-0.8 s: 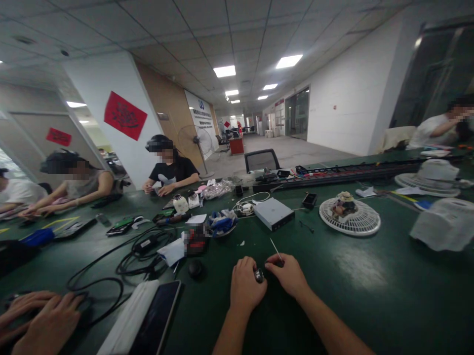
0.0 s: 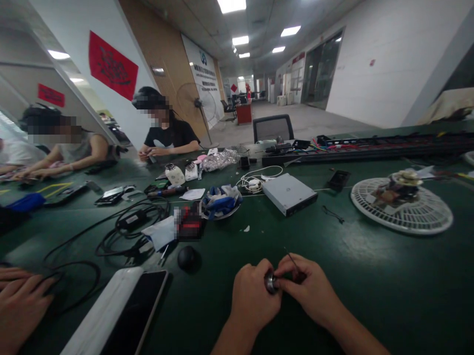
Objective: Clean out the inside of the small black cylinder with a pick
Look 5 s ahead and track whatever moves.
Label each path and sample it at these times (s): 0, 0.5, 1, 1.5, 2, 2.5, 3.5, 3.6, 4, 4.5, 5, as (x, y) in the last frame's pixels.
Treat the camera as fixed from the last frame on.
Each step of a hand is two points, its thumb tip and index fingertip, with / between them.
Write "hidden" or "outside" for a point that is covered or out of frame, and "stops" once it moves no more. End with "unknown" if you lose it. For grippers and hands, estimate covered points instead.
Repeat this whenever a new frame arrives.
small black cylinder with silver rim: (270, 284) (273, 289) (259, 267) (253, 263) (258, 266) (256, 268) (261, 269) (260, 270) (255, 263) (274, 276) (276, 275)
thin metal pick with gold handle: (298, 269) (292, 265) (289, 263) (287, 269) (288, 277) (287, 277) (288, 273) (288, 278) (292, 264) (296, 257) (294, 257)
left hand: (272, 285)/(272, 280) (273, 291)/(275, 291) (265, 263)/(261, 264) (250, 262)/(255, 255) (252, 270)/(264, 263) (252, 270)/(264, 264) (256, 271)/(266, 267) (255, 272)/(266, 267) (251, 265)/(259, 256) (272, 273)/(280, 263) (274, 274)/(283, 264)
right hand: (277, 283)/(274, 281) (279, 288)/(279, 282) (283, 271)/(277, 265) (283, 269)/(277, 267) (280, 278)/(280, 282) (281, 276)/(281, 281) (281, 273)/(280, 279) (280, 277)/(280, 285) (290, 261)/(287, 263) (285, 263)/(290, 269) (288, 266)/(293, 277)

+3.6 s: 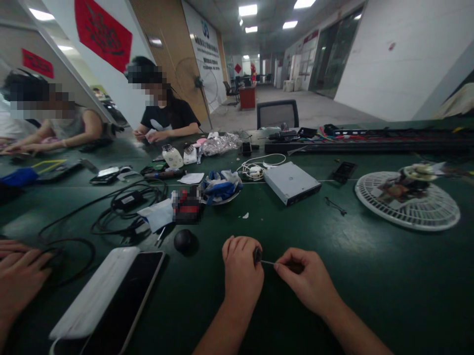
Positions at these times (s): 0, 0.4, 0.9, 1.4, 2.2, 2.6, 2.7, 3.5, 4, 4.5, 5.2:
small black cylinder with silver rim: (256, 255) (252, 248) (270, 262) (272, 261) (268, 258) (269, 260) (268, 259) (268, 265) (269, 267) (268, 266) (259, 252)
thin metal pick with gold handle: (284, 265) (290, 252) (294, 246) (292, 245) (309, 251) (306, 253) (305, 252) (300, 254) (298, 257) (294, 261) (289, 244)
small round metal insert: hidden (273, 247) hidden hidden (276, 252) (275, 253) (275, 253) (273, 263) hidden hidden hidden
left hand: (251, 257)/(262, 253) (247, 250)/(256, 243) (269, 259)/(277, 250) (270, 260)/(280, 251) (270, 257)/(270, 255) (269, 260)/(271, 256) (268, 259)/(270, 255) (268, 264)/(272, 260) (271, 270)/(274, 261) (269, 267)/(271, 263) (257, 255)/(258, 244)
right hand: (276, 264)/(276, 271) (287, 249)/(285, 251) (282, 251)/(287, 257) (284, 253)/(289, 264) (281, 254)/(306, 267) (282, 255)/(305, 268) (282, 255)/(304, 268) (276, 263)/(301, 269) (276, 261)/(300, 270) (275, 261)/(295, 273) (285, 249)/(286, 241)

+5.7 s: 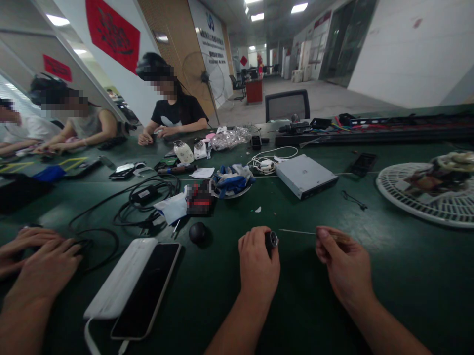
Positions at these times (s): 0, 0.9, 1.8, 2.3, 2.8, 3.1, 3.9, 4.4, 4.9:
small black cylinder with silver rim: (271, 241) (276, 244) (278, 242) (279, 242) (277, 242) (275, 237) (283, 248) (285, 249) (284, 252)
thin metal pick with gold handle: (315, 234) (310, 242) (313, 238) (311, 241) (330, 244) (313, 244) (319, 250) (323, 251) (323, 249)
small round metal insert: hidden hidden hidden hidden (309, 246) (304, 246) (290, 245) hidden hidden
left hand: (271, 241)/(272, 234) (274, 244)/(281, 231) (277, 244)/(284, 230) (276, 245)/(284, 230) (276, 245)/(280, 227) (273, 245)/(276, 225) (274, 248)/(288, 236) (281, 251)/(292, 240) (280, 252)/(289, 247)
right hand: (317, 232)/(317, 232) (314, 234)/(311, 239) (319, 232)/(315, 236) (316, 233)/(312, 237) (315, 235)/(310, 226) (305, 248)/(303, 246) (296, 249)/(312, 253) (297, 249)/(315, 250) (295, 248)/(315, 249)

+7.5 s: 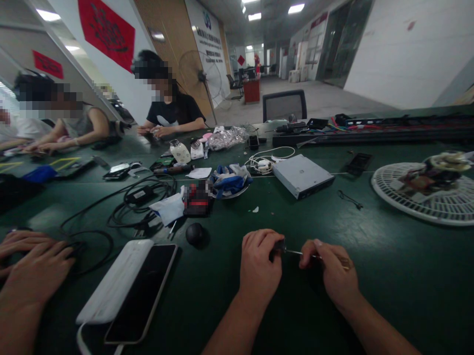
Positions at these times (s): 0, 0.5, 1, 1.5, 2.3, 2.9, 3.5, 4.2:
small black cylinder with silver rim: (278, 248) (280, 249) (276, 241) (270, 238) (277, 243) (282, 246) (282, 251) (274, 242)
thin metal pick with gold handle: (312, 255) (314, 252) (318, 242) (302, 253) (314, 245) (317, 247) (319, 246) (309, 251)
small round metal insert: hidden hidden (293, 258) (291, 253) (288, 246) (290, 245) hidden hidden
left hand: (273, 250)/(285, 240) (276, 249)/(287, 239) (272, 245)/(279, 232) (267, 242)/(273, 228) (272, 247)/(281, 235) (280, 250)/(287, 239) (280, 251)/(289, 244) (271, 245)/(278, 234)
right hand: (313, 238)/(303, 264) (313, 236)/(302, 259) (327, 237)/(309, 247) (297, 265)/(293, 258) (294, 249)/(307, 252) (295, 244)/(311, 252) (293, 246)/(311, 247) (323, 238)/(303, 249)

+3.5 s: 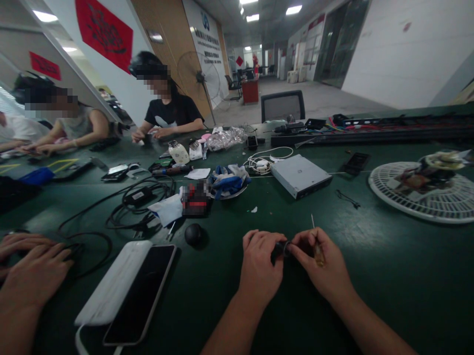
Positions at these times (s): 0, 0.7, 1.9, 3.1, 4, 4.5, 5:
small black cylinder with silver rim: (281, 249) (273, 241) (274, 244) (274, 245) (274, 245) (261, 236) (263, 240)
thin metal pick with gold handle: (317, 245) (307, 250) (307, 252) (304, 252) (305, 254) (301, 254) (307, 250)
left hand: (278, 250)/(287, 243) (270, 244)/(276, 233) (269, 245)/(278, 235) (269, 245)/(278, 236) (269, 247)/(278, 237) (258, 240)/(262, 230) (260, 243)/(266, 233)
right hand: (291, 245)/(309, 246) (321, 236)/(301, 248) (313, 234)/(298, 250) (308, 236)/(296, 251) (307, 238)/(295, 253) (287, 255)/(286, 261) (285, 256)/(297, 257)

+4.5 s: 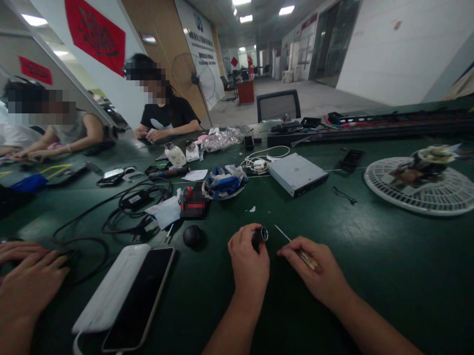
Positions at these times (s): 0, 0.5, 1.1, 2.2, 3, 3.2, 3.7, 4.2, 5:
small black cylinder with silver rim: (260, 236) (263, 239) (279, 250) (270, 241) stops
thin metal pick with gold handle: (300, 251) (306, 247) (311, 242) (304, 249) stops
left hand: (257, 240)/(261, 229) (260, 242)/(265, 232) (276, 250)/(286, 244) (266, 245)/(272, 234) (265, 249)/(274, 237) (264, 252)/(275, 239) (267, 250)/(276, 238) (267, 248)/(275, 237) (268, 245)/(276, 238)
right hand: (286, 253)/(286, 259) (285, 254)/(296, 255) (289, 247)/(302, 245) (314, 234)/(296, 250) (308, 233)/(295, 253) (307, 234)/(295, 256) (305, 231)/(294, 250) (303, 233)/(294, 249) (305, 231)/(298, 249)

